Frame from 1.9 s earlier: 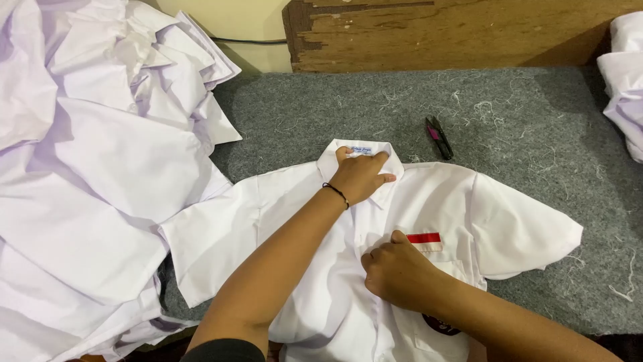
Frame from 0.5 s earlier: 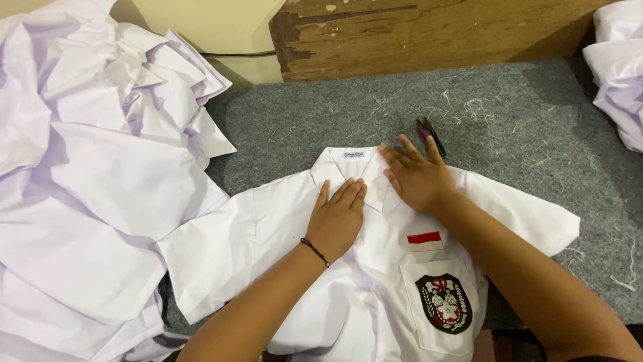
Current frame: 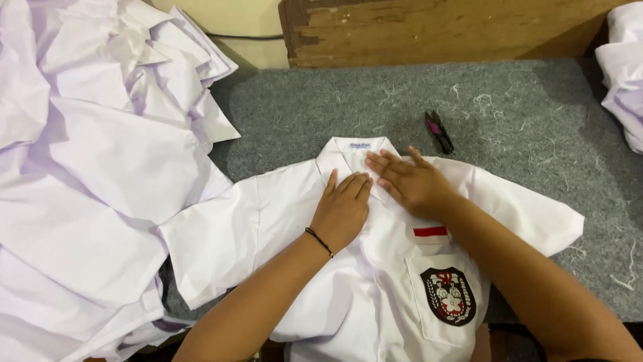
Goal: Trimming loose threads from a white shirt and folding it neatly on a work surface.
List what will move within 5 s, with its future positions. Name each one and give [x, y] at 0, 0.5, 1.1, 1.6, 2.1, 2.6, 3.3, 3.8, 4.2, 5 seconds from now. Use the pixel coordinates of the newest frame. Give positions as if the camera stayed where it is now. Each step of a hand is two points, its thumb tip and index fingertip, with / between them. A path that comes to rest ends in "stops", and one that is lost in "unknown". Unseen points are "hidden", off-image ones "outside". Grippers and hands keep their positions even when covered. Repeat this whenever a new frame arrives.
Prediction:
left hand: [366, 199]/[370, 181] [330, 174]/[343, 155] [347, 165]/[339, 140] [344, 176]/[340, 143] [345, 175]/[340, 146] [346, 172]/[341, 147] [350, 171]/[347, 148] [400, 147]/[391, 122] [382, 121]/[365, 124] [361, 148]/[358, 131]
right hand: [379, 183]/[367, 162] [353, 203]/[342, 178] [362, 203]/[357, 177] [356, 204]/[348, 174] [353, 206]/[350, 174] [393, 179]/[396, 150] [424, 153]/[422, 146] [443, 159]/[452, 163] [487, 176]/[531, 196] [533, 138]/[548, 159]

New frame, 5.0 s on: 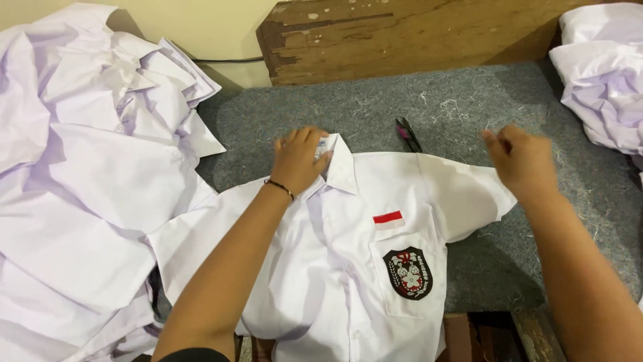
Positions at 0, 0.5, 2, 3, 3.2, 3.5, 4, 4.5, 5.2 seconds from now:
white short-sleeved shirt with flag patch and pocket badge: [328, 245] [328, 243] [338, 242] stops
black and purple thread snips: [408, 136] [408, 136] [406, 134] [421, 124] stops
left hand: [329, 153]/[327, 138] [312, 157]/[308, 144] [305, 157]/[292, 145] [304, 159]/[295, 145] [305, 158]/[295, 144] [304, 159]/[295, 144] [304, 161]/[295, 146] [302, 159]/[292, 140] [294, 145]/[283, 126]
right hand: [487, 135]/[502, 153] [515, 144]/[532, 176] [403, 146]/[419, 139] [430, 184]/[436, 190] [424, 202]/[430, 205] [426, 210]/[428, 215] [491, 176]/[491, 162] [523, 174]/[537, 189] [577, 159]/[582, 168]

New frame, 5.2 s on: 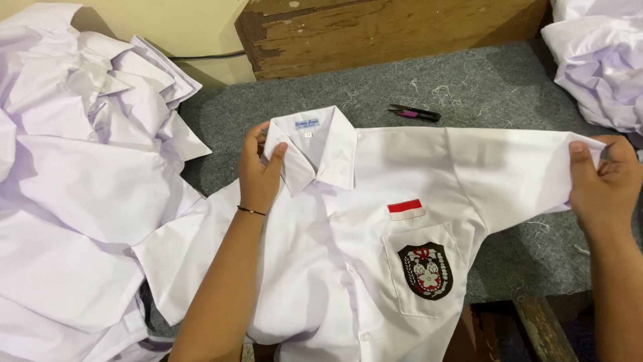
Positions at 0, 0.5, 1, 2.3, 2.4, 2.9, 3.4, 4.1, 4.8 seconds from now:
white short-sleeved shirt with flag patch and pocket badge: [340, 241] [351, 236] [350, 242] [359, 252] [360, 252] [370, 246] [368, 241] stops
left hand: [282, 143]/[270, 124] [308, 169]/[298, 140] [366, 262]/[364, 231] [373, 266]/[389, 257] [373, 266]/[388, 255] [372, 299]/[385, 279] [201, 231]/[184, 213] [171, 230]/[159, 233] [172, 252]/[164, 247]
right hand: [578, 142]/[583, 150] [552, 164]/[557, 185] [531, 183]/[542, 166] [550, 201]/[567, 179] [560, 199]/[579, 170] [562, 186]/[561, 186] [365, 131]/[372, 124] [378, 113]/[396, 119] [370, 119]/[390, 129]

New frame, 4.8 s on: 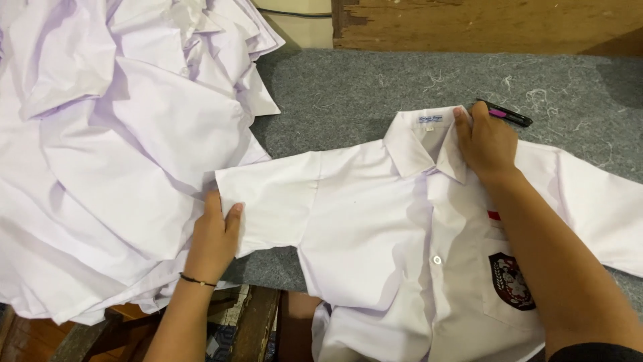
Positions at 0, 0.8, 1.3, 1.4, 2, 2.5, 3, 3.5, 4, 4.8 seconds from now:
white short-sleeved shirt with flag patch and pocket badge: [432, 233] [430, 227] [426, 221] [425, 222] [428, 221] [428, 224] stops
left hand: [241, 202]/[231, 195] [394, 123]/[377, 134] [384, 127]/[367, 129] [382, 132]/[369, 125] [413, 150]/[399, 117] [419, 162]/[419, 139] [451, 173]/[457, 147] stops
right hand: [457, 110]/[474, 126] [470, 126]/[482, 145] [462, 120]/[477, 132] [463, 123]/[473, 132] [420, 150]/[435, 119] [424, 185]/[425, 149] [460, 183]/[467, 151] [578, 171]/[601, 149] [556, 191]/[569, 162] [536, 188]/[553, 157]

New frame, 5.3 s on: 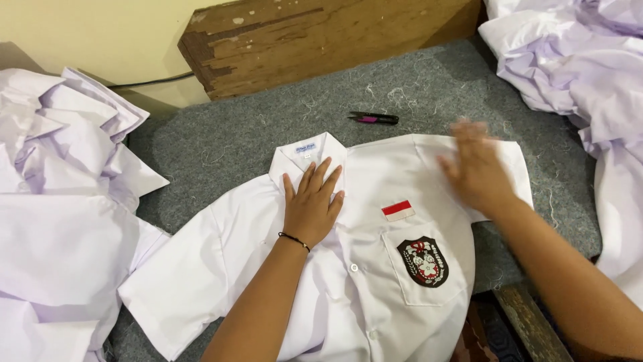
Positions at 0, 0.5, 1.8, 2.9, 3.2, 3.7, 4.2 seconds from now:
left hand: [340, 193]/[339, 169] [341, 194]/[340, 169] [340, 195]/[340, 172] [331, 232]/[356, 202] [381, 212]/[385, 176] [351, 187]/[346, 164] [439, 221]/[427, 172]
right hand: [441, 162]/[456, 124] [472, 169]/[481, 137] [429, 179]/[428, 148] [459, 175]/[461, 148] [454, 171]/[454, 148] [400, 172]/[399, 149] [408, 171]/[408, 149]

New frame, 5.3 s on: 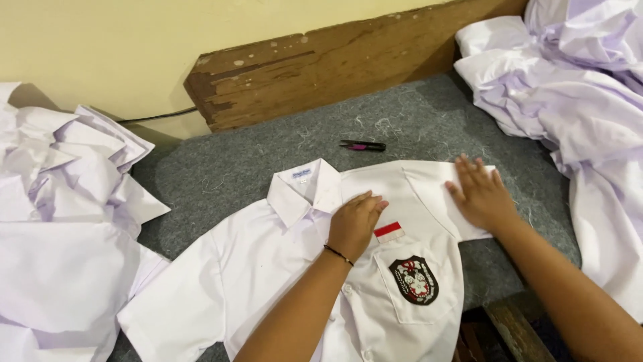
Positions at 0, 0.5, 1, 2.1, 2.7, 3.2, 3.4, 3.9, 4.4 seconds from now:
white short-sleeved shirt with flag patch and pocket badge: [336, 263] [334, 262] [338, 267] [340, 266] [337, 273] [332, 284] [330, 288] stops
left hand: [387, 205]/[380, 203] [366, 203]/[369, 185] [381, 205]/[365, 183] [383, 207]/[365, 177] [350, 243]/[341, 211] [235, 273]/[218, 247] [200, 270]/[174, 253] [253, 270]/[234, 237] [247, 278]/[232, 241]
right hand: [445, 187]/[456, 161] [368, 207]/[363, 179] [450, 179]/[467, 158] [400, 202]/[397, 171] [396, 204]/[398, 181] [289, 269]/[278, 244] [288, 265]/[277, 243] [294, 262]/[283, 237] [295, 260]/[285, 235]

